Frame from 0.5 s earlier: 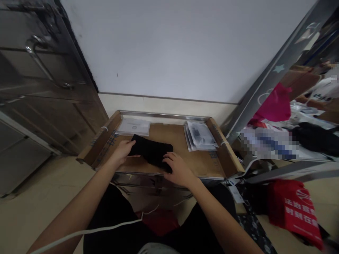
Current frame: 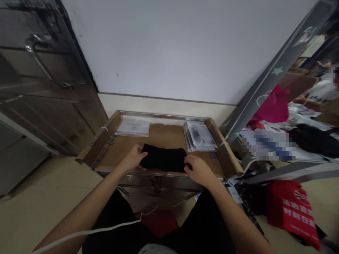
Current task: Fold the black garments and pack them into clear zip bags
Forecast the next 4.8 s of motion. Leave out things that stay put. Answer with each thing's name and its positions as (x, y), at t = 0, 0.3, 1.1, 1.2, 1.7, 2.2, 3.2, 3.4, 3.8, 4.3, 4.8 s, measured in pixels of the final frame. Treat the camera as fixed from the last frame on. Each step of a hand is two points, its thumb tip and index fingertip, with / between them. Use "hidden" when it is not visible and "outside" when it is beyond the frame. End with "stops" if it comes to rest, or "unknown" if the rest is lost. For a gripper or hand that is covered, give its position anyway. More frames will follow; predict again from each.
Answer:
black garment: (164, 158) (164, 158) (164, 151) (165, 151) (163, 150) (162, 151) (160, 152) stops
left hand: (148, 152)/(143, 150) (145, 152)/(145, 151) (156, 135)/(153, 130) (161, 144)/(158, 137) (137, 144)/(134, 139) (154, 145)/(155, 137) (151, 147)/(147, 136) unknown
right hand: (187, 166)/(184, 167) (187, 155)/(182, 153) (177, 135)/(175, 125) (172, 142)/(172, 132) (174, 151)/(175, 140) (169, 140)/(174, 133) (165, 142)/(175, 133) (170, 140)/(172, 135) (189, 148)/(186, 149) (200, 142)/(201, 138) (200, 142)/(201, 141)

